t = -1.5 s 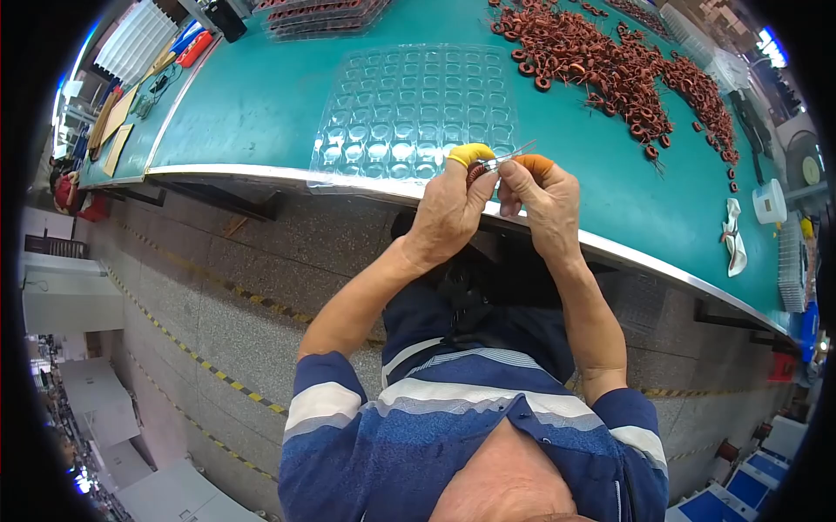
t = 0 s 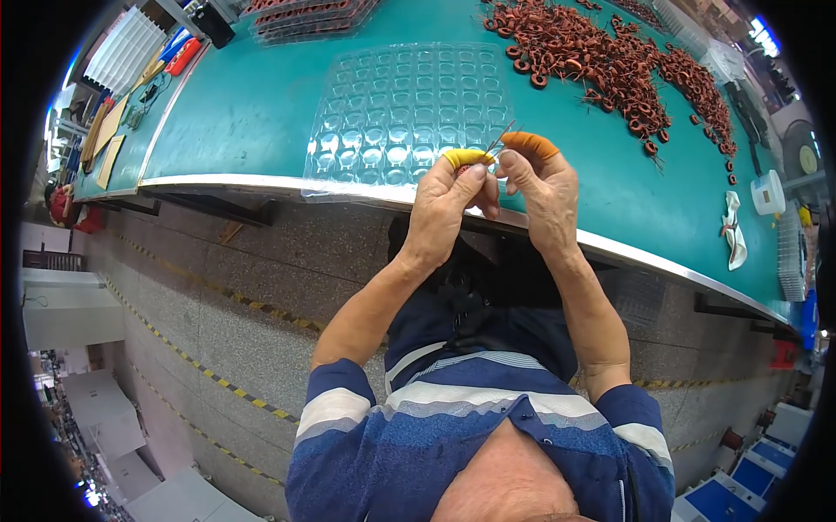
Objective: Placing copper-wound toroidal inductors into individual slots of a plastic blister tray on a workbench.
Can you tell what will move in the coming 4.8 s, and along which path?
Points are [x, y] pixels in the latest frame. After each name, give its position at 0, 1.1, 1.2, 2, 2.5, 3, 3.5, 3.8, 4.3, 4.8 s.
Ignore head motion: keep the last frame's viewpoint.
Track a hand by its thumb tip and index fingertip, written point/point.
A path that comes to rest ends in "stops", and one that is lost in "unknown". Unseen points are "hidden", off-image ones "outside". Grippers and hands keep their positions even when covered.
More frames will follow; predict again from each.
copper-wound toroidal inductor: [466, 171] [408, 49] [395, 45] [380, 50] stops
copper-wound toroidal inductor: hidden hidden hidden hidden hidden [590, 127] [580, 137] [578, 141] [545, 148] [534, 165]
clear plastic blister tray: [410, 115] [401, 113] [402, 113] [389, 115] [383, 112] [420, 114] [434, 115] stops
left hand: [476, 165]/[490, 163] [458, 168]/[443, 147] [459, 170]/[447, 149] [423, 168]/[414, 155] [395, 172]/[388, 162] [429, 178]/[426, 167] [444, 177]/[438, 166] [450, 175]/[443, 163] [548, 166]/[549, 140] [543, 179]/[542, 156]
right hand: [506, 154]/[504, 144] [419, 25]/[420, 21] [406, 20]/[407, 16] outside [530, 78]/[524, 61] [593, 96]/[591, 81] [593, 134]/[590, 113] [596, 142]/[594, 129] [562, 141]/[554, 150] [551, 152]/[534, 154]

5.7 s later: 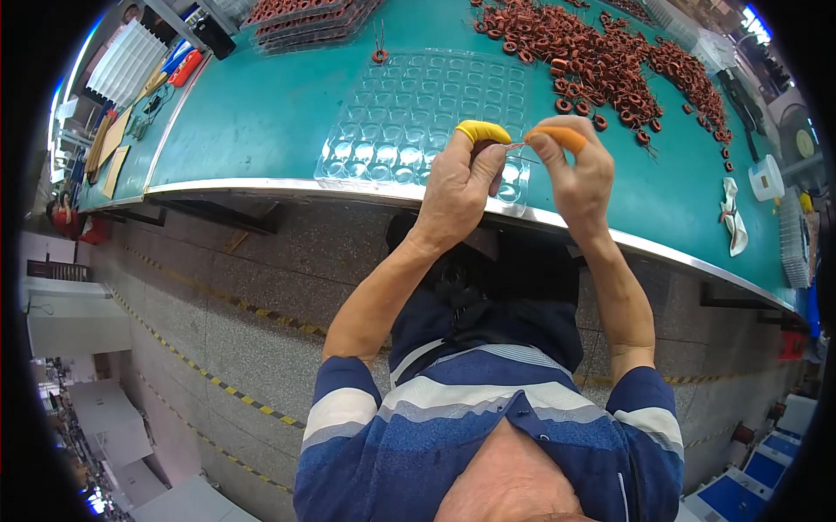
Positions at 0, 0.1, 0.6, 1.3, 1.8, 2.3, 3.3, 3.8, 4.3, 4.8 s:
copper-wound toroidal inductor: [485, 147] [484, 151] [477, 146] [493, 159] [497, 170] [476, 169] [478, 179] [478, 199] [474, 173] [462, 170]
left hand: [503, 148]/[506, 147] [503, 150]/[507, 146] [490, 150]/[492, 137] [494, 153]/[505, 157] [509, 176]/[510, 164] [485, 166]/[495, 172] [483, 192]/[483, 171] [466, 220]/[475, 203] [481, 179]/[482, 155] [471, 165]/[485, 161]
right hand: [532, 137]/[535, 133] [530, 134]/[524, 137] [518, 145]/[500, 151] [535, 148]/[540, 127] [531, 148]/[530, 156] [517, 151]/[515, 138] [509, 159]/[498, 174] [492, 184]/[487, 195] [512, 158]/[503, 170] [507, 156]/[504, 164]

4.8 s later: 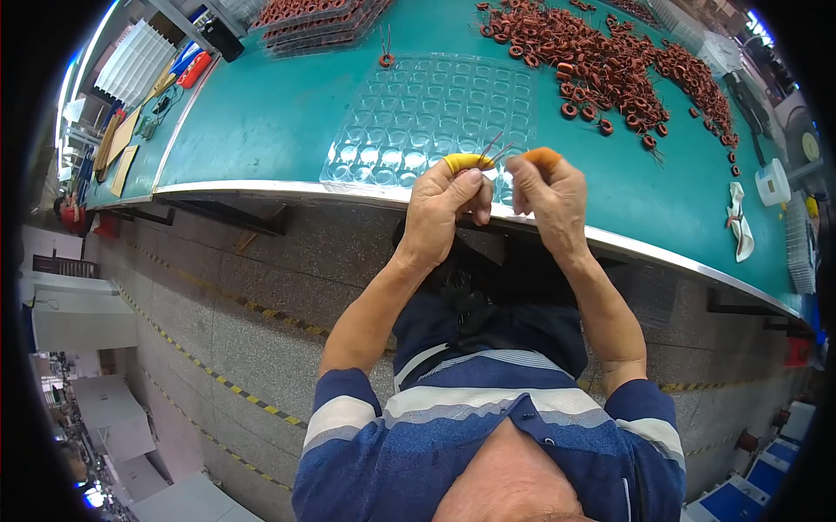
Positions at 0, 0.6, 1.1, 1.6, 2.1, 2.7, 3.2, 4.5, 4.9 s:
copper-wound toroidal inductor: [466, 174] [474, 191] [473, 178] [413, 38] [408, 56] stops
copper-wound toroidal inductor: [568, 111] [568, 111] [568, 111] [568, 111] [568, 111] [603, 126] [629, 139] hidden [537, 151]
left hand: [475, 170]/[490, 165] [479, 186]/[483, 182] [481, 174]/[486, 175] [470, 159]/[458, 133] [462, 151]/[450, 127] [453, 154]/[446, 131] unknown
right hand: [510, 161]/[509, 169] [525, 163]/[506, 166] [496, 159]/[495, 156] [423, 20]/[423, 19] [461, 15]/[467, 6] [578, 115]/[573, 107] [631, 110]/[633, 103] [581, 131]/[576, 117] [561, 155]/[567, 151]

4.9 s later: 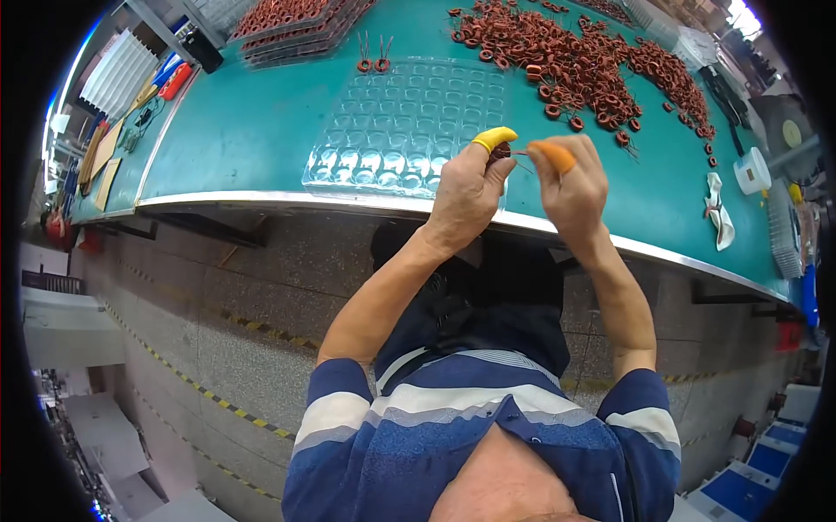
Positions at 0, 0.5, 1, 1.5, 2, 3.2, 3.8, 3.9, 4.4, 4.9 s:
copper-wound toroidal inductor: [500, 153] [496, 160] [501, 153] [463, 157] [431, 154] [469, 184] [474, 187] [470, 183] [476, 184] [483, 175]
left hand: [516, 164]/[514, 143] [508, 166]/[504, 146] [507, 157]/[507, 147] [479, 153]/[478, 149] [454, 154]/[448, 133] [482, 186]/[488, 183] [476, 177]/[490, 183] [470, 173]/[483, 177] [491, 185]/[487, 176] [499, 179]/[490, 168]
right hand: [526, 155]/[531, 151] [520, 155]/[513, 162] [525, 151]/[527, 146] [495, 144]/[488, 144] [478, 151]/[466, 150] [503, 163]/[500, 168] [508, 175]/[501, 161] [519, 163]/[514, 156] [518, 161]/[505, 159] [514, 169]/[503, 187]

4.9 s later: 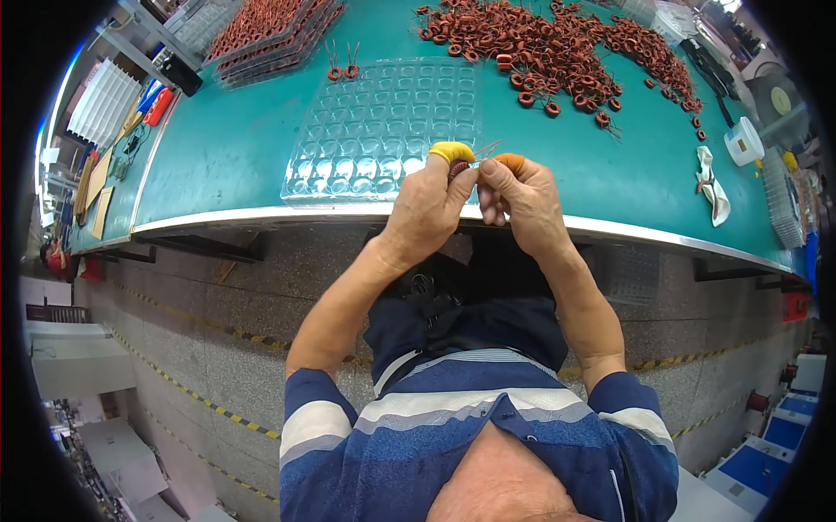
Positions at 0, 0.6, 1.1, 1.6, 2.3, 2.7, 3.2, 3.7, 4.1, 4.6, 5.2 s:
copper-wound toroidal inductor: [458, 170] [464, 191] [461, 194] [450, 187] [441, 168] [375, 47] [371, 66] stops
copper-wound toroidal inductor: [526, 98] [526, 98] [526, 98] [526, 98] [526, 98] [526, 98] [526, 98] [526, 98] [532, 120] [553, 82] [453, 148]
clear plastic blister tray: [391, 124] [391, 124] [391, 124] [391, 124] [391, 124] [376, 134] [373, 125] [385, 124] stops
left hand: [475, 172]/[466, 161] [476, 212]/[467, 180] [475, 212]/[458, 186] [451, 186]/[460, 164] [448, 160]/[453, 155] [427, 161]/[415, 143] [415, 156]/[399, 141] [419, 157]/[406, 141] [417, 152]/[405, 138] [418, 142]/[405, 120] [494, 148]/[488, 138]
right hand: [490, 160]/[480, 180] [490, 180]/[487, 195] [484, 186]/[483, 199] [478, 175]/[470, 165] [466, 155]/[468, 138] [385, 30]/[382, 25] [428, 20]/[427, 9] [548, 121]/[541, 102] [547, 122]/[552, 114] [571, 75]/[571, 82] [523, 136]/[499, 129]

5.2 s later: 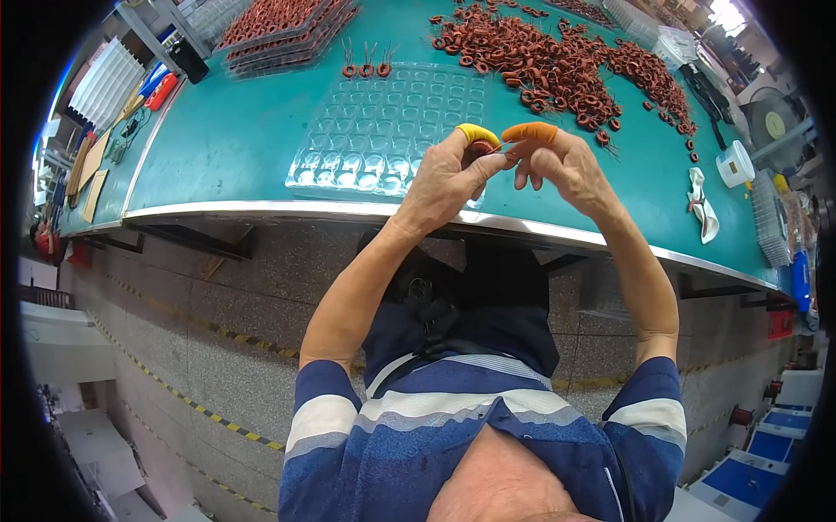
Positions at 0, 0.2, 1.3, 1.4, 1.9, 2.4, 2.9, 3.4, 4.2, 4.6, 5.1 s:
copper-wound toroidal inductor: [479, 151] [479, 163] [432, 151] [443, 153] [445, 167] [440, 189] [457, 201] [466, 204] [438, 188] [460, 189] [472, 205]
left hand: [503, 158]/[496, 148] [505, 171]/[502, 147] [465, 157]/[467, 138] [469, 159]/[471, 140] [475, 171]/[476, 152] [459, 175]/[471, 185] [479, 202]/[493, 196] [479, 206]/[490, 205] [454, 184]/[463, 184] [465, 192]/[464, 175] [467, 230]/[463, 200]
right hand: [534, 148]/[507, 140] [518, 135]/[504, 143] [512, 152]/[498, 147] [501, 160]/[486, 156] [512, 150]/[488, 166] [499, 163]/[493, 169] [520, 180]/[513, 182] [518, 191]/[513, 187] [509, 174]/[503, 178] [488, 177]/[479, 191] [488, 180]/[480, 196]

